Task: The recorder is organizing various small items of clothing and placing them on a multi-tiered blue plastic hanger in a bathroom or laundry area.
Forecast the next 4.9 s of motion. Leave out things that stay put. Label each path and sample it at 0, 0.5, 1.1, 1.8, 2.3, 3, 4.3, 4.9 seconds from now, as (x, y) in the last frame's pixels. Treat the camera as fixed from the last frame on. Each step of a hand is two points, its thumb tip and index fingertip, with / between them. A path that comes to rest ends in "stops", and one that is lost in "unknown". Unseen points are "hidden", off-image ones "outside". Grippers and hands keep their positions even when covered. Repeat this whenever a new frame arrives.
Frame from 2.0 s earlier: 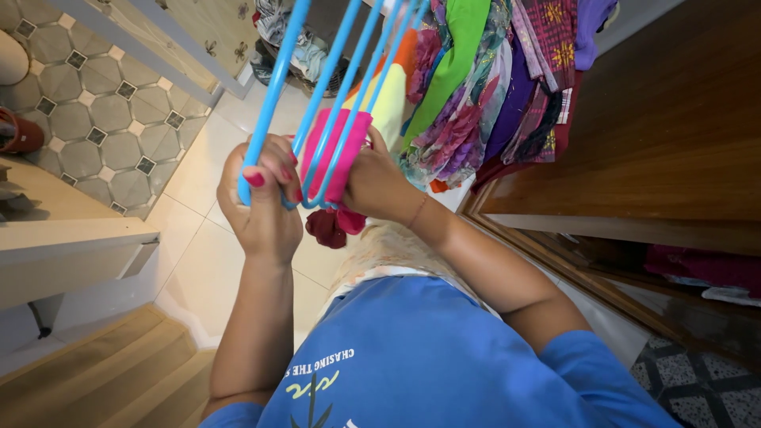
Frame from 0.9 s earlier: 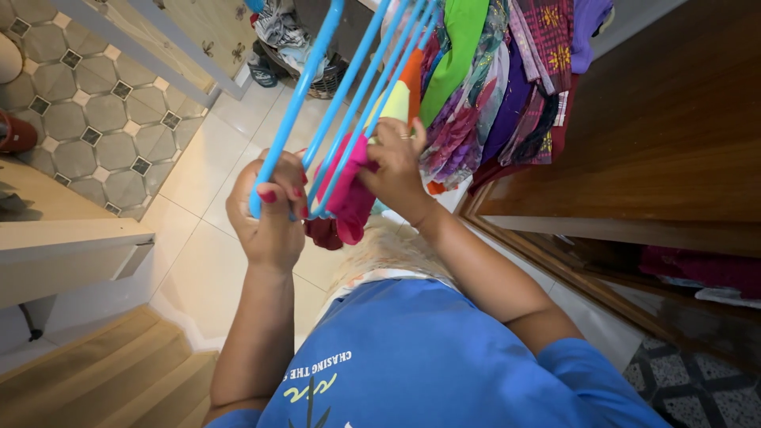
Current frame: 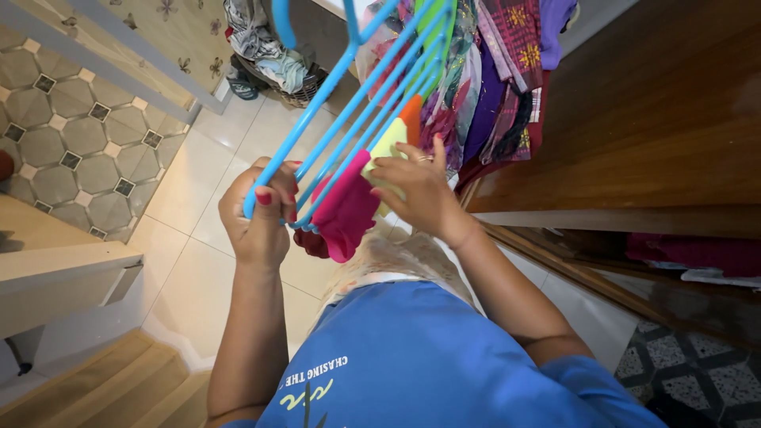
blue multi-tier plastic hanger: (354, 101) (345, 90) (317, 83) (302, 75) (281, 78) (299, 81) (334, 65) (310, 57)
bright pink cloth: (345, 208) (333, 199) (331, 190) (319, 187) (303, 188) (312, 191) (342, 226) (331, 209)
lime green cloth: (433, 42) (433, 42) (415, 16) outside outside (375, 63) (343, 96) (354, 76)
pale yellow cloth: (388, 149) (365, 148) (353, 136) (336, 132) (322, 133) (327, 118) hidden (334, 137)
orange cloth: (411, 117) (381, 106) (360, 98) (338, 84) (325, 85) (337, 91) hidden (335, 110)
left hand: (263, 191)/(288, 199) (276, 178)/(295, 191) (269, 180)/(292, 197) (263, 178)/(289, 191) (237, 180)/(265, 191) (257, 173)/(284, 179) (341, 155)/(333, 153) (314, 150)/(317, 138)
right hand: (378, 193)/(375, 176) (436, 136)/(439, 123) (438, 41)/(446, 48) outside outside (432, 101)/(415, 83) (391, 97)/(379, 72) (398, 102)/(376, 73)

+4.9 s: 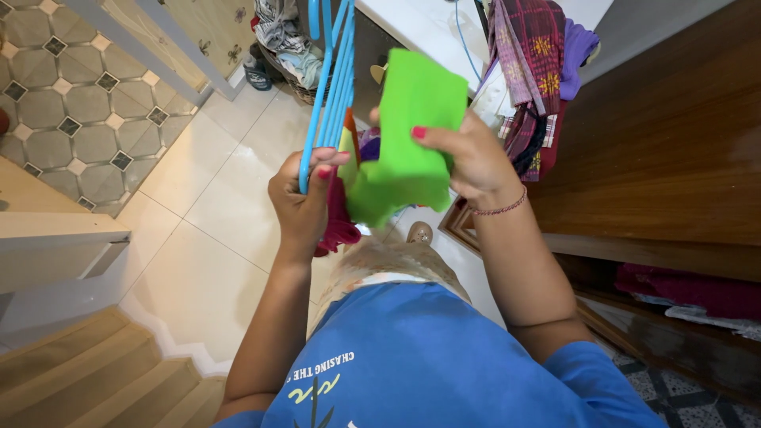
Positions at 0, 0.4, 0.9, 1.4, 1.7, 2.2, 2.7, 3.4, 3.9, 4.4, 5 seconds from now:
blue multi-tier plastic hanger: (334, 77) (335, 82) (313, 90) (272, 91) (266, 88) (282, 93) (271, 84) (261, 89) (312, 100) (305, 98) (310, 130)
bright pink cloth: (337, 224) (344, 223) (323, 183) (301, 166) (310, 159) (314, 159) (354, 199) (284, 161) (326, 179) (307, 194) (294, 221)
lime green cloth: (414, 131) (380, 155) (429, 151) (389, 175) (388, 224) (342, 199) (430, 187) (407, 239) (367, 230) (397, 209) (442, 147)
pale yellow cloth: (347, 155) (346, 151) (344, 145) (324, 122) (321, 107) (332, 106) (320, 109) (318, 105) (353, 134) (346, 137) (352, 168)
orange cloth: (352, 128) (354, 122) (356, 113) (332, 78) (327, 60) (347, 85) (328, 78) (329, 61) (373, 107) (366, 98) (383, 129)
left hand: (327, 164)/(331, 153) (346, 164)/(343, 161) (274, 171)/(290, 168) (219, 155)/(245, 150) (213, 145)/(243, 138) (227, 144)/(256, 141) (228, 132)/(253, 134) (217, 152)/(243, 142) (253, 187)/(281, 183) (245, 184)/(273, 178) (174, 213)/(219, 207)
right hand: (415, 130)/(396, 100) (375, 159)/(358, 133) (468, 119)/(447, 110) (380, 179)/(395, 163) (343, 189)/(337, 156) (343, 157)/(334, 148) (410, 211)/(415, 200) (372, 207)/(364, 187) (323, 199)/(330, 201) (416, 192)/(436, 171) (478, 101)/(474, 92)

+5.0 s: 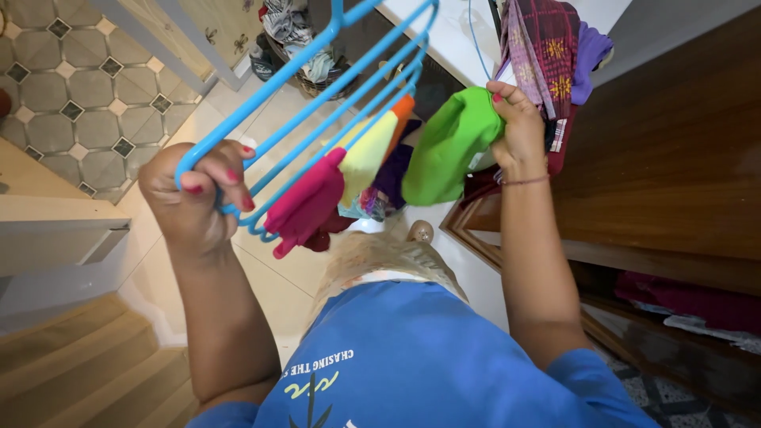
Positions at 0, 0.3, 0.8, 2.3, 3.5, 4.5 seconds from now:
blue multi-tier plastic hanger: (327, 113) (338, 119) (352, 114) (338, 107) (304, 92) (359, 130)
bright pink cloth: (306, 204) (304, 215) (308, 202) (307, 188) (298, 191) (314, 200)
lime green cloth: (452, 143) (447, 110) (413, 134) (450, 120) (441, 141) (454, 140)
pale yellow cloth: (366, 155) (375, 184) (386, 186) (415, 179) (403, 182) (422, 179)
orange cloth: (401, 117) (418, 153) (433, 173) (448, 169) hidden (463, 181)
left hand: (187, 188)/(230, 187) (142, 202)/(205, 208) (160, 114)/(158, 96) (422, 142)/(422, 138) (394, 139)/(406, 105) (410, 185)/(388, 136)
right hand: (491, 98)/(488, 88) (480, 93)/(472, 75) (465, 115)/(455, 121) (463, 108)/(464, 87) (467, 150)/(468, 143) (493, 113)/(485, 109)

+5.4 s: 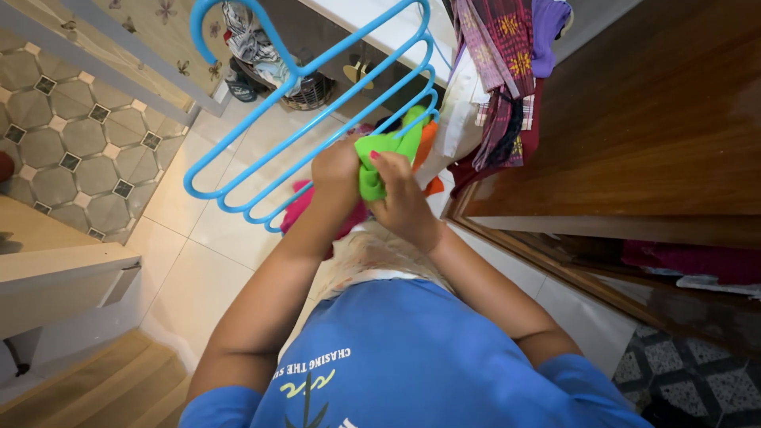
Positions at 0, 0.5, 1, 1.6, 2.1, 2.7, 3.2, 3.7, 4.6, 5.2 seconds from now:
blue multi-tier plastic hanger: (319, 125) (324, 138) (316, 138) (307, 137) (308, 135) (308, 136) (305, 138) (303, 143) (325, 147) (318, 151)
bright pink cloth: (300, 208) (298, 222) (297, 226) (294, 221) (295, 220) (294, 219) (292, 222) (298, 236) (296, 230) (296, 240)
lime green cloth: (386, 155) (390, 157) (391, 161) (412, 120) (379, 202) (426, 172) (429, 167) (374, 163) (389, 177) (392, 152)
pale yellow cloth: hidden hidden (372, 200) (372, 186) (393, 143) (372, 187) (361, 194) hidden hidden (384, 207)
orange cloth: (426, 143) (429, 132) hidden hidden (407, 133) (409, 121) (400, 126) (423, 136) (414, 174) (409, 198)
left hand: (364, 156)/(363, 150) (372, 173)/(357, 161) (362, 171)/(349, 159) (358, 166)/(349, 158) (359, 166)/(344, 153) (357, 167)/(343, 152) (354, 169)/(339, 153) (360, 167)/(354, 168) (372, 194)/(368, 177) (369, 197)/(358, 180)
right hand: (373, 188)/(379, 159) (387, 169)/(400, 149) (416, 149)/(414, 143) (462, 122)/(425, 103) (384, 224)/(364, 194) (449, 192)/(418, 145) (474, 178)/(475, 142) (386, 163)/(390, 130) (398, 187)/(389, 172) (415, 169)/(408, 163)

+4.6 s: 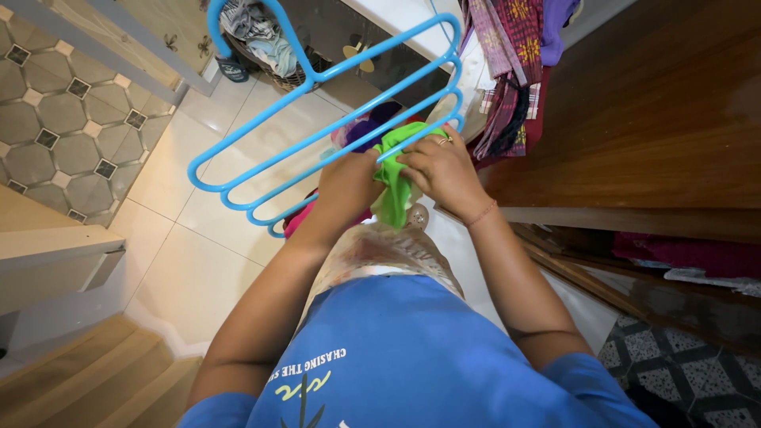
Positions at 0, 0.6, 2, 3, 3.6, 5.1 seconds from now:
blue multi-tier plastic hanger: (333, 131) (326, 135) (311, 143) (291, 123) (308, 109) (324, 77)
bright pink cloth: (300, 216) (299, 226) (264, 217) (330, 221) (350, 194) (378, 143)
lime green cloth: (398, 166) (405, 141) (386, 161) (367, 132) (376, 122) (383, 74)
lavender cloth: (558, 24) (558, 24) (558, 24) (558, 24) (558, 24) outside
pale yellow cloth: hidden (391, 197) (378, 194) (387, 141) (390, 137) (409, 85)
orange cloth: (424, 165) (417, 189) (416, 183) (412, 107) (418, 93) (426, 45)
left hand: (379, 183)/(377, 165) (376, 186)/(366, 168) (351, 176)/(349, 170) (353, 123)/(348, 130) (367, 117)/(358, 124) (396, 83)/(379, 94)
right hand: (407, 177)/(399, 161) (428, 161)/(420, 153) (460, 120)/(459, 123) (342, 183)/(342, 182) (420, 139)/(419, 127) outside

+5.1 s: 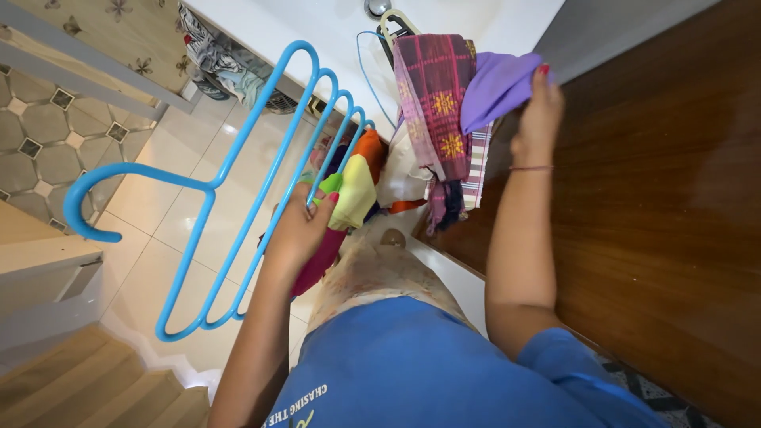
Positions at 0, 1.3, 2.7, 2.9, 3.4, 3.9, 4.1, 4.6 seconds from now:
blue multi-tier plastic hanger: (256, 196) (242, 200) (228, 215) (227, 216) (241, 222) (249, 229) (246, 230) (285, 239)
bright pink cloth: (316, 262) (306, 260) (303, 277) (302, 284) (299, 301) (311, 308) (311, 308) (316, 316)
lime green cloth: (323, 184) (306, 181) (304, 203) (306, 208) (308, 220) (319, 234) (318, 237) (336, 253)
lavender cloth: (499, 88) (485, 91) (390, 218) (399, 213) (462, 188) (360, 186) (358, 194) (359, 197)
pale yellow cloth: (352, 194) (336, 188) (331, 209) (331, 212) (333, 232) (341, 256) (344, 259) (355, 279)
orange cloth: (370, 151) (345, 140) (346, 167) (350, 170) (345, 190) hidden hidden hidden
maroon plaid cloth: (436, 95) (433, 83) (444, 151) stops
left hand: (336, 198)/(320, 201) (322, 198)/(307, 198) (310, 214)/(297, 211) (313, 219)/(297, 205) (320, 232)/(307, 215) (331, 236)/(325, 228) (333, 235)/(328, 230) (357, 256)/(347, 246)
right hand: (540, 68)/(528, 64) (453, 81)/(464, 70) (408, 195)/(400, 180) (419, 183)/(413, 171) (482, 176)/(492, 136) (383, 175)/(384, 143) (374, 191)/(369, 171) (345, 225)/(346, 210)

